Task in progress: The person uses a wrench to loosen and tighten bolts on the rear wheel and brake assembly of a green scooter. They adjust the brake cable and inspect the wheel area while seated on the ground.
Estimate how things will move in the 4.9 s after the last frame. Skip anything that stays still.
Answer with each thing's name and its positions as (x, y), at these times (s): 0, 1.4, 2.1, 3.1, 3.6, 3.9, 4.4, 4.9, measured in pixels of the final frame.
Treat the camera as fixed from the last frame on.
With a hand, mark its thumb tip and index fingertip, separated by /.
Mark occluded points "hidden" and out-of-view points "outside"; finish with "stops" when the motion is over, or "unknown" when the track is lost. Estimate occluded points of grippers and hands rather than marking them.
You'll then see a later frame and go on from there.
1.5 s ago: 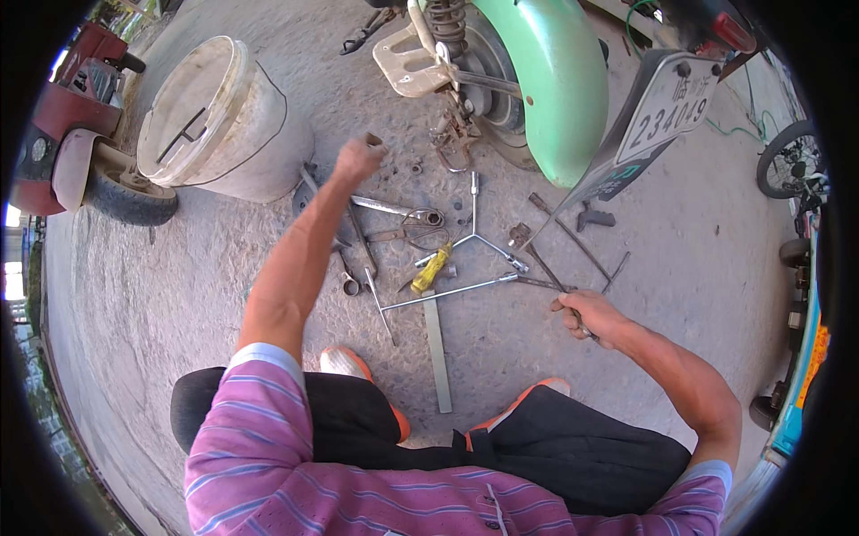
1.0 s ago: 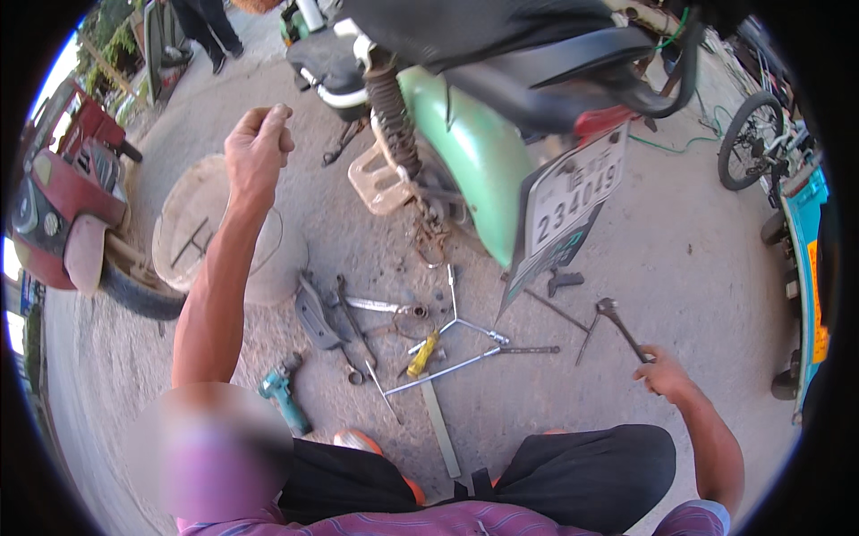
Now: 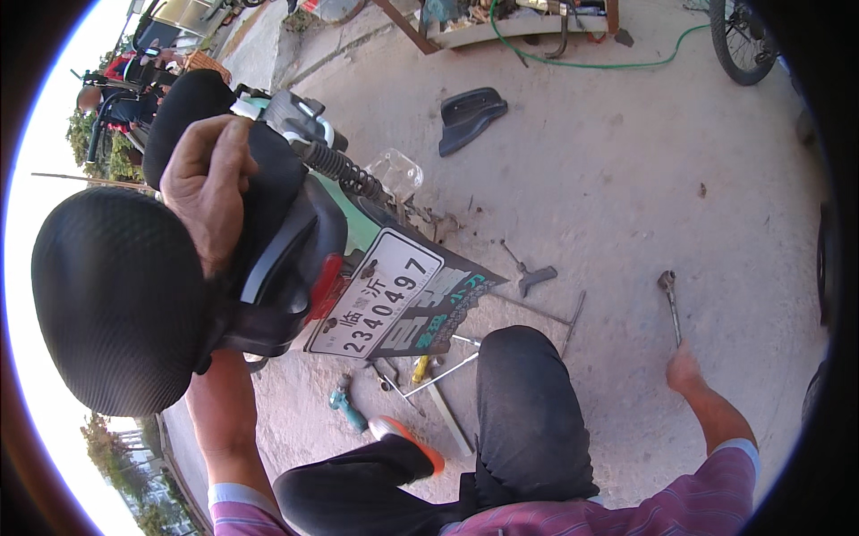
long ratchet wrench: (674, 314) (500, 194) (450, 207) (456, 227) (464, 229) (454, 225) (459, 217) (439, 218)
left hand: (235, 127)/(246, 124) (385, 113)/(378, 118) (342, 78)/(333, 89) (357, 89)/(349, 98) (372, 129)/(359, 128) (370, 114)/(355, 121) (361, 107)/(351, 113) (363, 107)/(351, 113)
right hand: (676, 362)/(684, 344) (517, 223)/(519, 232) (471, 237)/(471, 229) (484, 257)/(480, 247) (478, 244)/(473, 232) (471, 245)/(472, 242) (485, 244)/(491, 246) (454, 257)/(468, 262)

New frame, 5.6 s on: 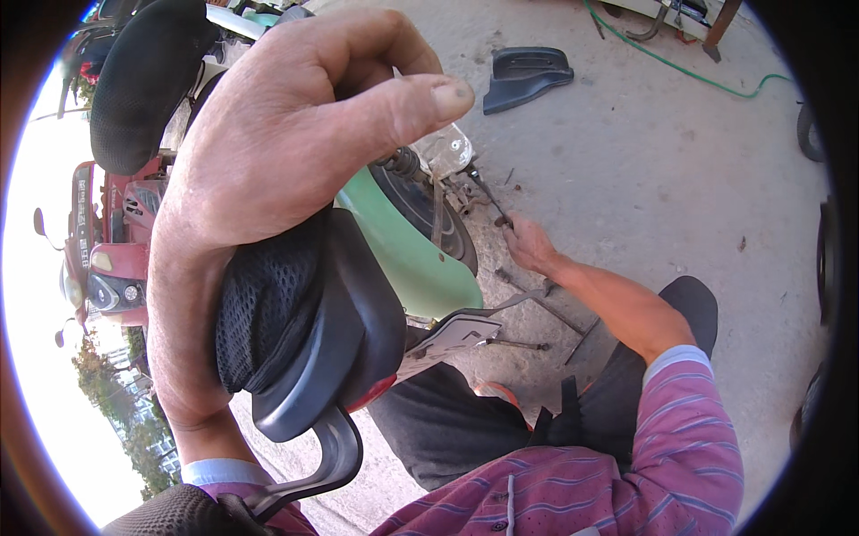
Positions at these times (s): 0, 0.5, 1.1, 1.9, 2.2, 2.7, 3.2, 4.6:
long ratchet wrench: (493, 200) (489, 206) (486, 193) (512, 194) (533, 204) (573, 224) stops
left hand: (468, 102)/(433, 90) (475, 117)/(438, 96) (459, 104)/(425, 79) (448, 106)/(414, 83) (456, 109)/(426, 88) (372, 66)/(357, 55) (290, 35)/(320, 37) (428, 60)/(399, 69)
right hand: (506, 227)/(505, 221) (504, 236)/(512, 233) (503, 216)/(511, 215) (516, 225)/(521, 227) (494, 185)/(502, 177) (438, 175)/(437, 165) (429, 175)/(425, 161) (448, 167)/(446, 148)

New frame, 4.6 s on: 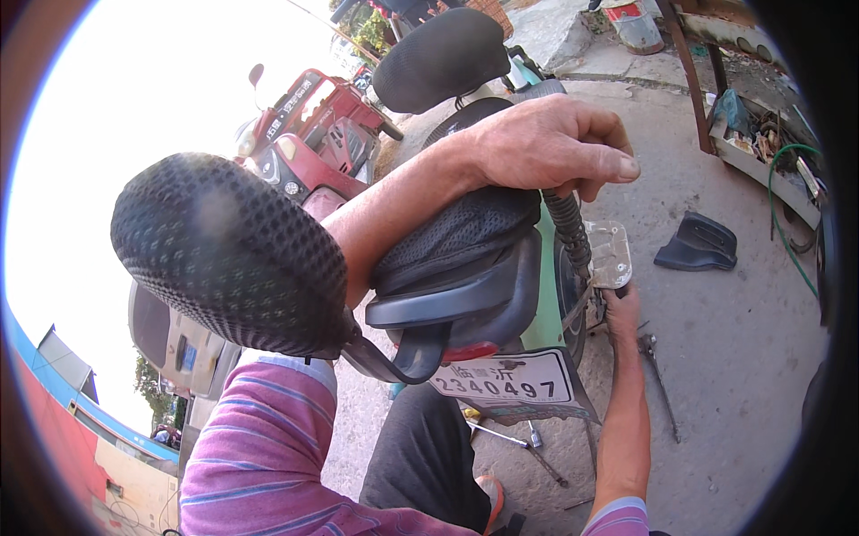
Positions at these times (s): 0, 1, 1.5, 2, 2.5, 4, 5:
left hand: (637, 174)/(618, 174) (635, 177)/(620, 173) (634, 172)/(621, 173) (640, 177)/(625, 175) (599, 133)/(600, 137) (513, 61)/(524, 85) (521, 141)/(522, 149)
right hand: (604, 285)/(611, 270) (608, 287)/(615, 270) (615, 283)/(619, 267) (621, 280)/(620, 268) (595, 281)/(605, 262) (597, 268)/(604, 250) (600, 275)/(601, 258)

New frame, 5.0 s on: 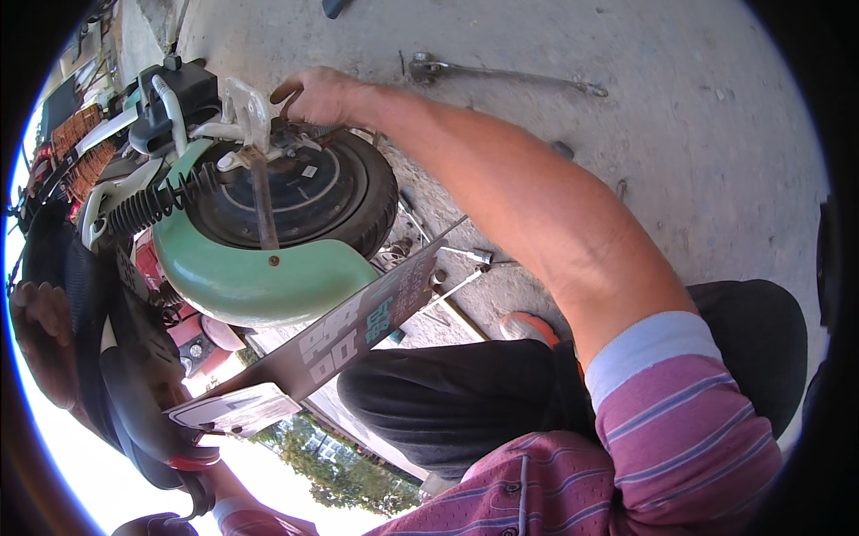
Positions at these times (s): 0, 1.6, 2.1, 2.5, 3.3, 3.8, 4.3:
left hand: (67, 311)/(82, 281) (72, 331)/(57, 289) (82, 325)/(64, 286) (112, 328)/(85, 285) (137, 319)/(102, 268) (127, 310)/(102, 251) (101, 333)/(90, 271)
right hand: (280, 122)/(277, 104) (287, 125)/(280, 103) (268, 120)/(261, 97) (268, 124)/(262, 104) (272, 135)/(275, 115) (266, 132)/(272, 114) (282, 132)/(275, 116)

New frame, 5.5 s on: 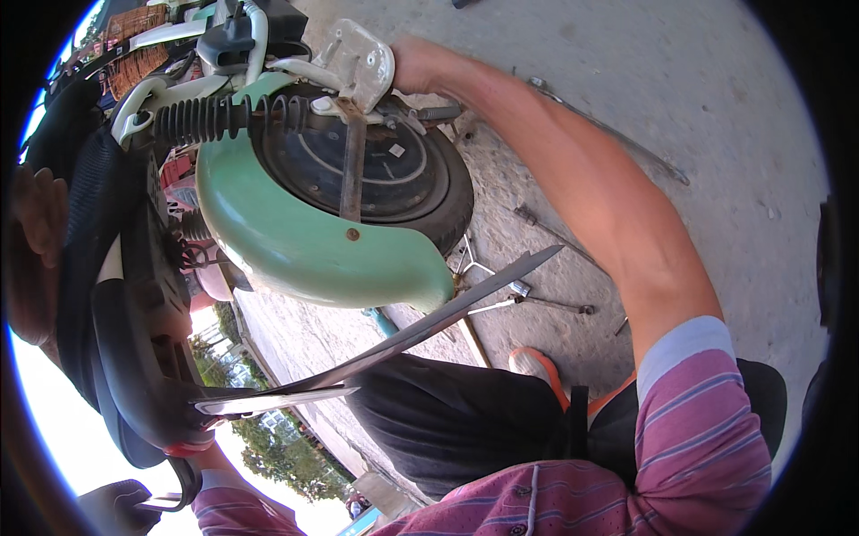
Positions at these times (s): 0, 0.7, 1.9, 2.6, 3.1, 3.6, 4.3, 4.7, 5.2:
chrome T-handle socket wrench: (483, 310) (483, 310) hidden (441, 319) (391, 306) (413, 328) (451, 453) (626, 308) (664, 179)
right hand: (363, 86)/(373, 76) (381, 78)/(390, 74) (75, 266)/(82, 245) unknown

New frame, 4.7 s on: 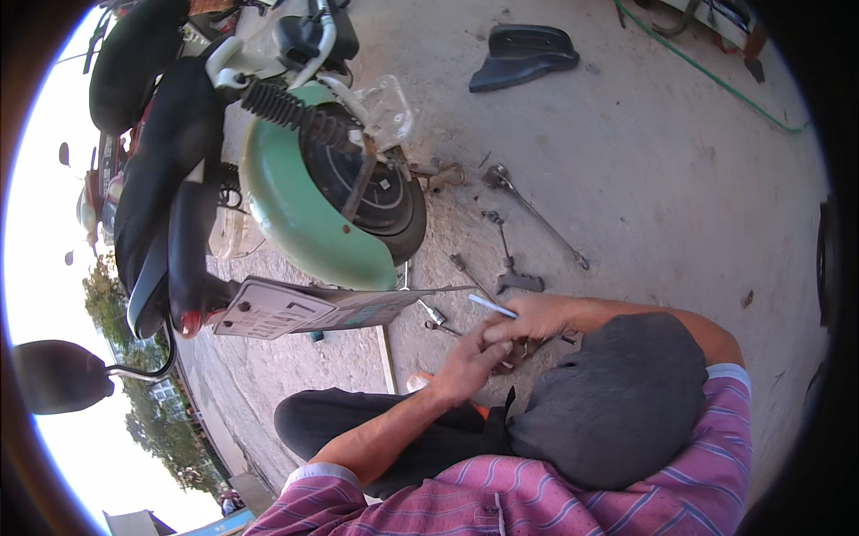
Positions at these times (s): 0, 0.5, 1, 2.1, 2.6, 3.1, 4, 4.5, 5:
chrome T-handle socket wrench: (499, 310) (536, 282) (500, 126) (515, 125) (511, 116) (487, 95) (487, 100) (484, 100) (481, 95)
left hand: (507, 341)/(512, 322) (301, 388)/(303, 376) (94, 197)/(99, 187) (117, 167)/(116, 161) (119, 170)/(115, 162) (117, 161)/(112, 152) (135, 143)/(126, 126) (146, 146)/(136, 120) (130, 114)/(139, 108)
right hand: (488, 335)/(495, 343) (579, 213)/(586, 235) (554, 61)/(551, 86) (537, 42)/(542, 67) (526, 50)/(528, 64) (498, 27)/(498, 27) (547, 60)/(533, 59) (543, 70)/(533, 58) (545, 66)/(532, 55)

